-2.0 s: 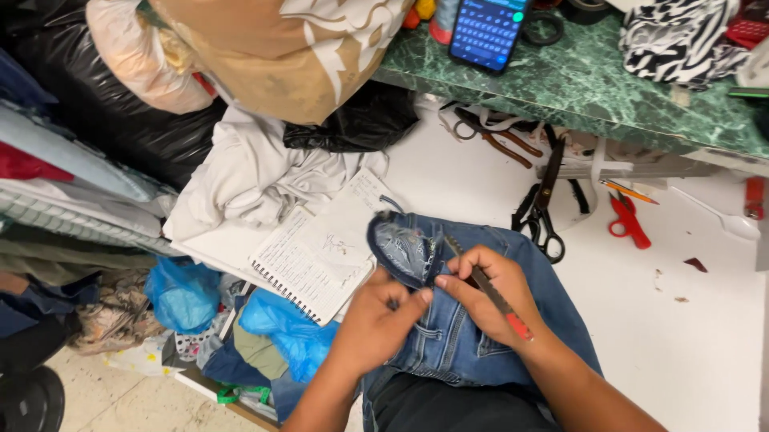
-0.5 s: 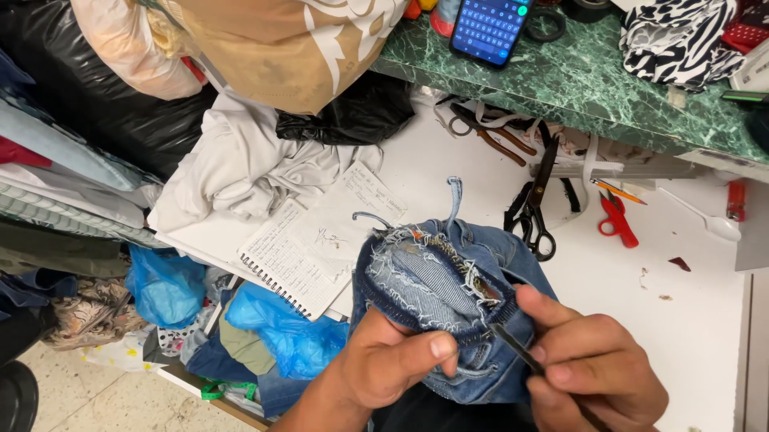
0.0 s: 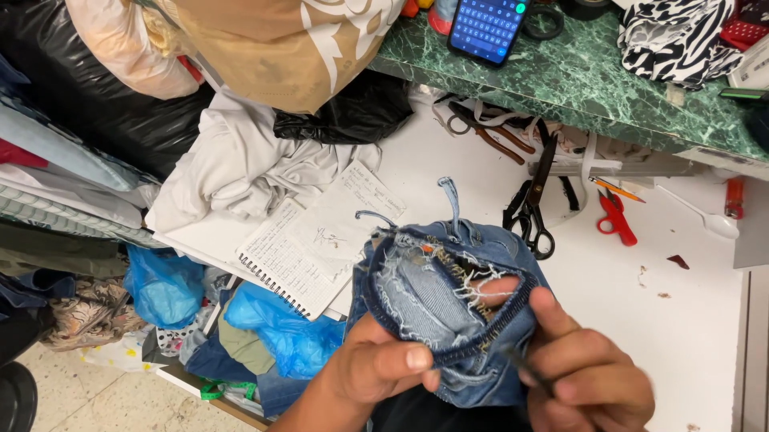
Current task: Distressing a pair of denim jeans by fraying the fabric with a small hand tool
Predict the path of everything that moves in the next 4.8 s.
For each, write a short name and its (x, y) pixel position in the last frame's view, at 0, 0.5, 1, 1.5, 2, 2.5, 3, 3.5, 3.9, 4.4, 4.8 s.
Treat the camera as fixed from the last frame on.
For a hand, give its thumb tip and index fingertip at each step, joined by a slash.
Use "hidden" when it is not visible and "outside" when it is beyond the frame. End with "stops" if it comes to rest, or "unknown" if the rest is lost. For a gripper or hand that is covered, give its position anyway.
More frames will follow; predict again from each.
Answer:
blue denim jeans: (447, 306) (446, 313) (450, 313) (453, 306) (454, 306) (445, 270) (442, 283) (442, 278) (440, 280) (438, 280) (445, 304)
metal blade tool with red end: (547, 384) (476, 287) (496, 279) (499, 285) (500, 292) (505, 372) (541, 366) (541, 358) (551, 362) (559, 350) (473, 269)
left hand: (426, 358)/(446, 369) (386, 315)/(398, 306) (432, 317)/(428, 309) (422, 296)/(413, 286) (427, 283)/(427, 316) (461, 278)/(439, 324) (447, 298)/(436, 332) (439, 310)/(433, 336) (431, 315)/(433, 341) (417, 310)/(417, 331) (422, 295)/(420, 292)
right hand: (572, 393)/(569, 389) (425, 284)/(446, 281) (437, 268)/(459, 269) (437, 275)/(465, 278) (445, 281)/(466, 281) (485, 389)/(453, 369) (487, 328)/(497, 326) (507, 332)/(514, 331) (534, 351)/(534, 347) (536, 337)/(534, 323) (428, 258)/(444, 263)

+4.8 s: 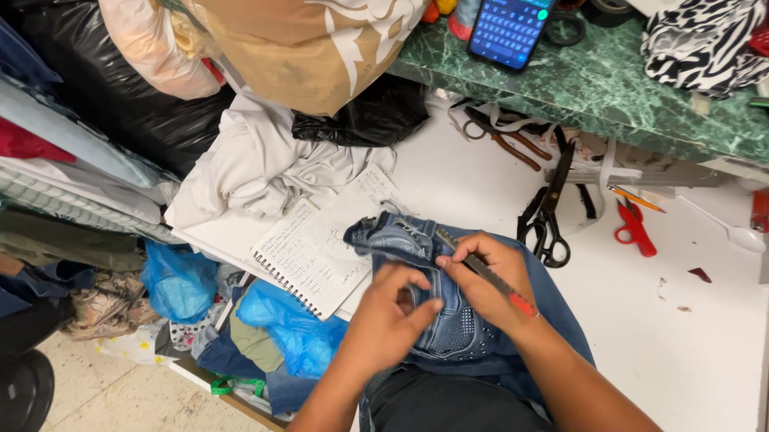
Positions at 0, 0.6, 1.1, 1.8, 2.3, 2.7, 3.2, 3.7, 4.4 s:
blue denim jeans: (457, 306) (445, 304) (449, 309) (447, 276) (442, 284) (440, 283) (449, 302) (442, 293) (436, 272)
metal blade tool with red end: (485, 272) (477, 290) (496, 321) (527, 346) (550, 353) (542, 356) (497, 289) (501, 299) (510, 340)
left hand: (433, 297)/(432, 293) (420, 282)/(425, 312) (448, 273)/(448, 294) (438, 290)/(439, 324) (425, 315)/(432, 341) (413, 321)/(425, 343) (427, 288)/(424, 320) (421, 284)/(432, 308) (427, 284)/(431, 304)
right hand: (440, 260)/(456, 265) (431, 274)/(447, 268) (472, 316)/(445, 295) (488, 317)/(501, 325) (512, 331)/(523, 336) (508, 332)/(520, 340) (442, 264)/(458, 262) (454, 273)/(463, 264) (454, 305)/(472, 302)

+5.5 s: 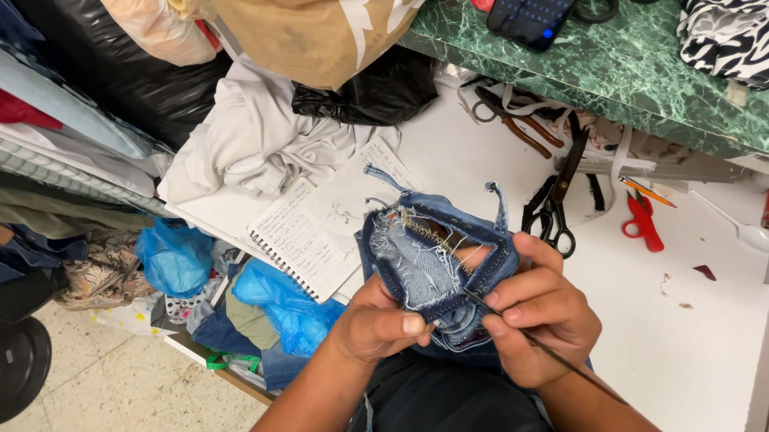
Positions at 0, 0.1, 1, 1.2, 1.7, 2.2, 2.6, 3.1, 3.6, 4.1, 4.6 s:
blue denim jeans: (451, 276) (450, 276) (452, 295) (454, 294) (440, 276) (442, 274) (445, 273) (444, 278) (444, 281) (445, 285) (451, 284)
metal blade tool with red end: (543, 347) (540, 347) (524, 277) (529, 282) (529, 351) (550, 357) (554, 357) (555, 364) (565, 382) (527, 348) (533, 349)
left hand: (419, 325)/(469, 275) (418, 327)/(467, 281) (434, 272)/(434, 311) (429, 270)/(425, 317) (430, 285)/(428, 321) (431, 299)/(423, 332) (434, 305)/(427, 335) (424, 316)/(452, 308) (415, 322)/(455, 286) (410, 325)/(459, 274) (412, 326)/(464, 266)
right hand: (495, 317)/(513, 321) (494, 318)/(511, 323) (458, 262)/(484, 257) (478, 250)/(491, 243) (469, 315)/(484, 309) (495, 326)/(509, 324) (499, 324)/(511, 326) (507, 335)/(516, 335) (504, 334)/(510, 339) (480, 321)/(487, 321) (489, 323)/(496, 322)

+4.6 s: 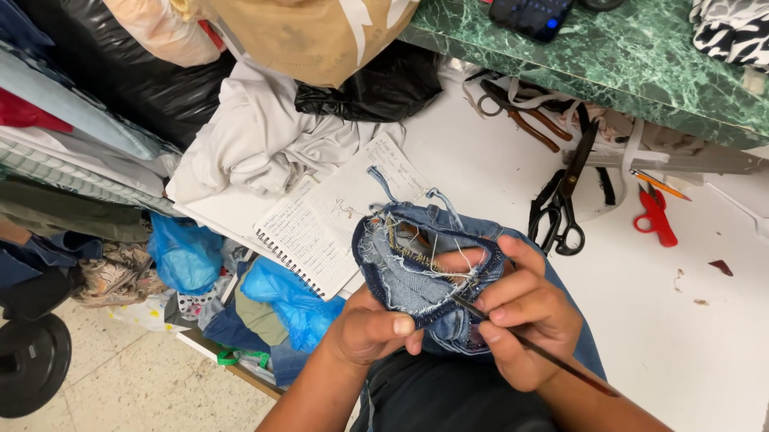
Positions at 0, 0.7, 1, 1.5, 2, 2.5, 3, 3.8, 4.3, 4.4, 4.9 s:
blue denim jeans: (451, 282) (451, 283) (467, 297) (449, 305) (482, 306) (476, 289) (467, 273) (536, 298) (543, 301) (560, 304) (522, 312)
metal blade tool with red end: (535, 348) (538, 350) (595, 301) (516, 257) (603, 335) (563, 394) (568, 308) (577, 261) (579, 309) (634, 311) (579, 248)
left hand: (410, 325)/(465, 262) (408, 334)/(450, 320) (432, 281)/(424, 287) (499, 374)/(513, 342) (481, 366)/(471, 353) (486, 346)/(449, 352) (524, 358)/(548, 288) (553, 302)/(539, 310) (552, 281)/(549, 289) (564, 276)/(548, 284) (517, 283)/(516, 277)
right hand: (489, 322)/(497, 320) (491, 329)/(501, 334) (549, 267)/(537, 253) (475, 262)/(469, 240) (589, 325)/(544, 292) (535, 333)/(514, 330) (516, 308)/(553, 290) (566, 254)/(536, 242) (560, 308)/(575, 286) (602, 296)/(625, 285) (546, 264)/(556, 243)

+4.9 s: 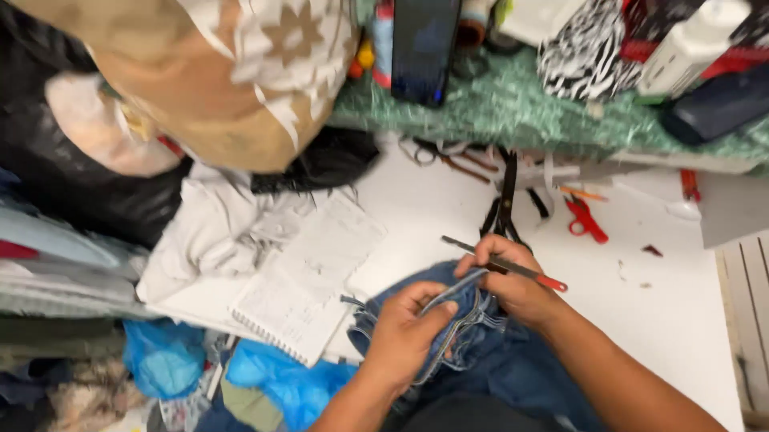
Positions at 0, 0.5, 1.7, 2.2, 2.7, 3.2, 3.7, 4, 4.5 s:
blue denim jeans: (471, 330) (489, 328) (496, 294) (492, 290) (493, 291) (488, 288) (499, 308) (489, 289) (506, 310)
metal blade tool with red end: (505, 264) (622, 352) (671, 388) (669, 367) (677, 361) (641, 348) (706, 336) (627, 346) (684, 316)
left hand: (459, 305)/(458, 300) (493, 329)/(496, 328) (538, 352)/(527, 341) (533, 355)/(529, 347) (526, 352)/(511, 348) (522, 353)/(512, 350) (510, 353)/(495, 350) (517, 354)/(507, 352) (512, 359)/(497, 358)
right hand: (483, 283)/(485, 263) (589, 364)/(591, 343) (603, 365)/(582, 397) (608, 330)/(587, 388) (642, 326)/(604, 372) (589, 309)/(573, 371) (665, 289)/(643, 350) (577, 309)/(572, 371) (650, 277)/(627, 318)

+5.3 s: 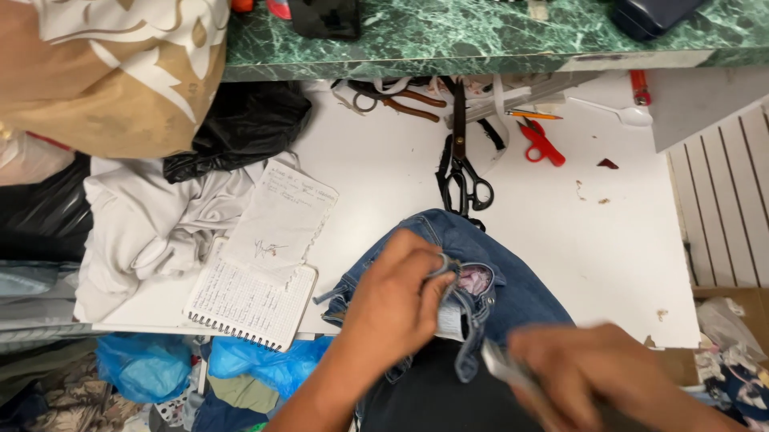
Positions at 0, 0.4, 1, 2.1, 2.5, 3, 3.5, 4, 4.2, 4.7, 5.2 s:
blue denim jeans: (469, 276) (436, 246) (464, 264) (428, 268) (441, 290) (424, 274) (429, 282) (433, 263) (437, 263) (425, 283) (431, 266)
metal blade tool with red end: (529, 390) (555, 334) (615, 277) (493, 304) (547, 259) (500, 276) (542, 283) (544, 307) (547, 308) (544, 316) (543, 302)
left hand: (449, 281)/(447, 274) (470, 298)/(468, 293) (476, 313)/(469, 308) (440, 330)/(417, 335) (427, 331)/(415, 299) (413, 251)/(401, 222) (415, 239)/(401, 211) (431, 291)/(440, 281) (436, 297)/(440, 292) (373, 273)/(374, 271) (435, 292)/(429, 289)
right hand: (517, 376)/(587, 398) (481, 302)/(522, 312) (547, 258)/(581, 261) (459, 323)/(461, 292) (494, 283)/(504, 266) (469, 277)/(491, 255) (472, 287)/(502, 265) (465, 301)/(505, 284) (466, 302)/(503, 285) (464, 317)/(500, 294) (458, 311)/(494, 284)

